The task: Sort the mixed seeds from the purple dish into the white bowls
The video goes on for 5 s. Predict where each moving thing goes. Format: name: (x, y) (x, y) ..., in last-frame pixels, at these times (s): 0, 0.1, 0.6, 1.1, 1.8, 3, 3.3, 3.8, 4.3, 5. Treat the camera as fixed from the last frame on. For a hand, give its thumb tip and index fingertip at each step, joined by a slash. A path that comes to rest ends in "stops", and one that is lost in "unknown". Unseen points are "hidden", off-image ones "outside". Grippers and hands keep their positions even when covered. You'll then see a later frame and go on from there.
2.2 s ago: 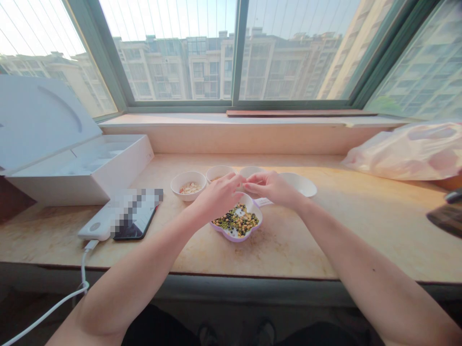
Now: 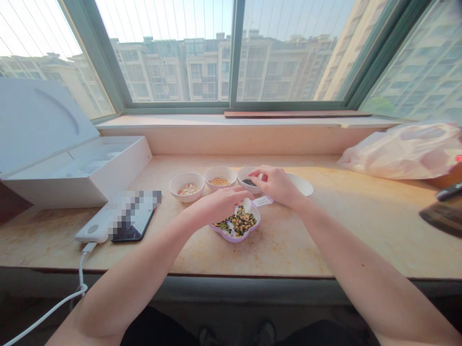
green mung bean: (249, 196) (247, 189) (243, 191) (241, 188) (289, 179) hidden hidden hidden hidden hidden
black bean: hidden hidden hidden hidden hidden (240, 185) (253, 177) hidden hidden hidden
left hand: (233, 202)/(252, 202) (233, 197)/(251, 196) (241, 192)/(252, 189) (237, 189)/(249, 185) (226, 206)/(245, 210) (233, 194)/(244, 187) (230, 207)/(240, 211) (232, 206)/(236, 214) (231, 208)/(235, 213) (238, 191)/(242, 193)
right hand: (250, 178)/(247, 180) (247, 184)/(244, 186) (239, 200)/(247, 205) (241, 192)/(244, 196) (289, 181)/(294, 187) (241, 188)/(244, 193) (254, 178)/(250, 179) (253, 177)/(249, 175) (252, 178)/(248, 175) (239, 194)/(241, 201)

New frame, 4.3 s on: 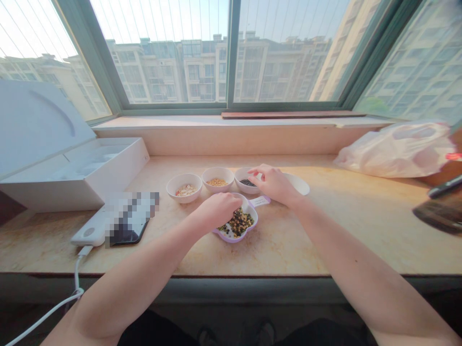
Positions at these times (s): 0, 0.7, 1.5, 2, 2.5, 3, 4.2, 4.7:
green mung bean: hidden (243, 189) (254, 175) (279, 171) hidden hidden hidden hidden
green mung bean: hidden hidden hidden hidden (240, 197) (239, 184) (280, 169) hidden
left hand: (229, 208)/(233, 213) (236, 192)/(239, 194) (229, 200)/(234, 205) (228, 206)/(229, 214) (231, 200)/(238, 204) (240, 186)/(238, 182) (233, 206)/(234, 213) (233, 207)/(235, 214)
right hand: (249, 178)/(246, 175) (236, 195)/(239, 201) (252, 176)/(253, 177) (280, 170)/(280, 174) (283, 181)/(282, 181) (249, 176)/(246, 177) (282, 170)/(277, 171) (285, 177)/(283, 178)

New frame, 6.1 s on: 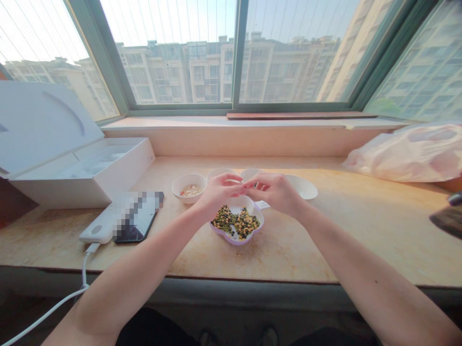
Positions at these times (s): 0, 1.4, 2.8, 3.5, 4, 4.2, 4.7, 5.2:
yellow soybean: hidden hidden hidden hidden hidden (227, 218) (230, 205) (242, 185)
left hand: (247, 187)/(243, 182) (236, 227)/(244, 227) (223, 178)/(227, 183) (225, 182)/(227, 189) (226, 182)/(228, 189) (226, 182)/(230, 187) (224, 179)/(229, 182) (244, 184)/(242, 195)
right hand: (242, 190)/(241, 191) (271, 173)/(271, 176) (238, 199)/(235, 200) (225, 229)/(218, 229) (229, 224)/(228, 229) (229, 222)/(228, 225) (231, 205)/(232, 210) (241, 187)/(242, 190)

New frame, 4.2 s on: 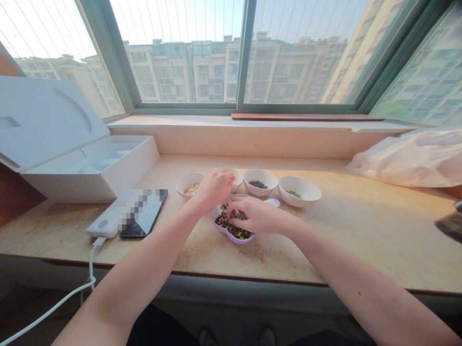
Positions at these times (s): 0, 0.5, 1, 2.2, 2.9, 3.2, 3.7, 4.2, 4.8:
yellow soybean: (230, 217) (233, 204) (245, 185) hidden hidden hidden hidden hidden hidden
yellow soybean: hidden hidden hidden hidden (233, 216) (243, 189) (244, 186) (226, 180) hidden
left hand: (229, 182)/(233, 187) (227, 178)/(232, 181) (247, 184)/(245, 195) (231, 179)/(231, 185) (231, 178)/(231, 188) (249, 180)/(239, 195) (246, 183)/(246, 194) (225, 179)/(224, 184) (232, 181)/(231, 187)
right hand: (231, 221)/(230, 224) (234, 204)/(234, 209) (244, 187)/(245, 190) unknown

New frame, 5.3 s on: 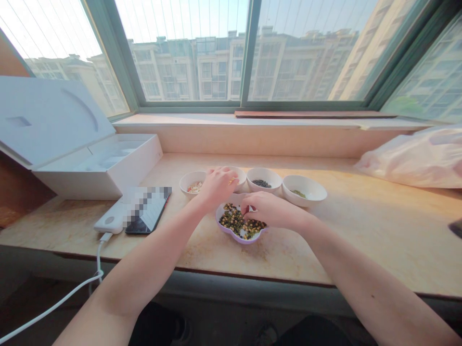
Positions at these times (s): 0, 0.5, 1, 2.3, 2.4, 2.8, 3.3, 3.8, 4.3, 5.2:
green mung bean: (243, 215) (243, 204) (292, 180) hidden hidden hidden hidden hidden hidden hidden
green mung bean: hidden hidden hidden hidden hidden (256, 211) (252, 190) (252, 186) (303, 176) hidden
left hand: (236, 180)/(234, 187) (235, 179)/(237, 186) (242, 217)/(249, 221) (241, 213)/(255, 221) (241, 213)/(257, 221) (246, 211)/(259, 219) (250, 190)/(256, 189) (249, 190)/(256, 184) (239, 207)/(242, 217) (239, 194)/(245, 201)
right hand: (247, 215)/(245, 221) (245, 204)/(245, 210) (292, 182)/(291, 184) (287, 186)/(284, 185) (287, 185)/(284, 184) (287, 181)/(285, 181) (250, 195)/(253, 202) (252, 189)/(254, 195) (302, 178)/(299, 181) (274, 173)/(273, 176)

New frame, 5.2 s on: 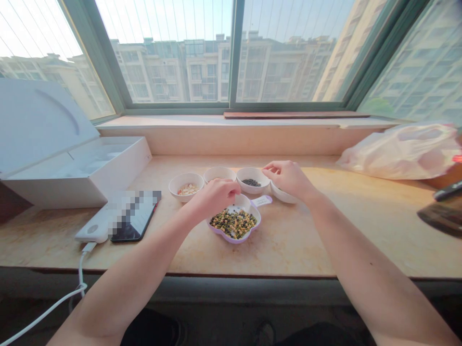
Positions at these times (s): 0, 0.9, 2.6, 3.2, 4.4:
left hand: (230, 194)/(236, 200) (231, 198)/(236, 199) (227, 208)/(237, 217) (228, 203)/(241, 208) (237, 189)/(249, 182)
right hand: (263, 172)/(262, 175) (241, 185)/(243, 190) unknown

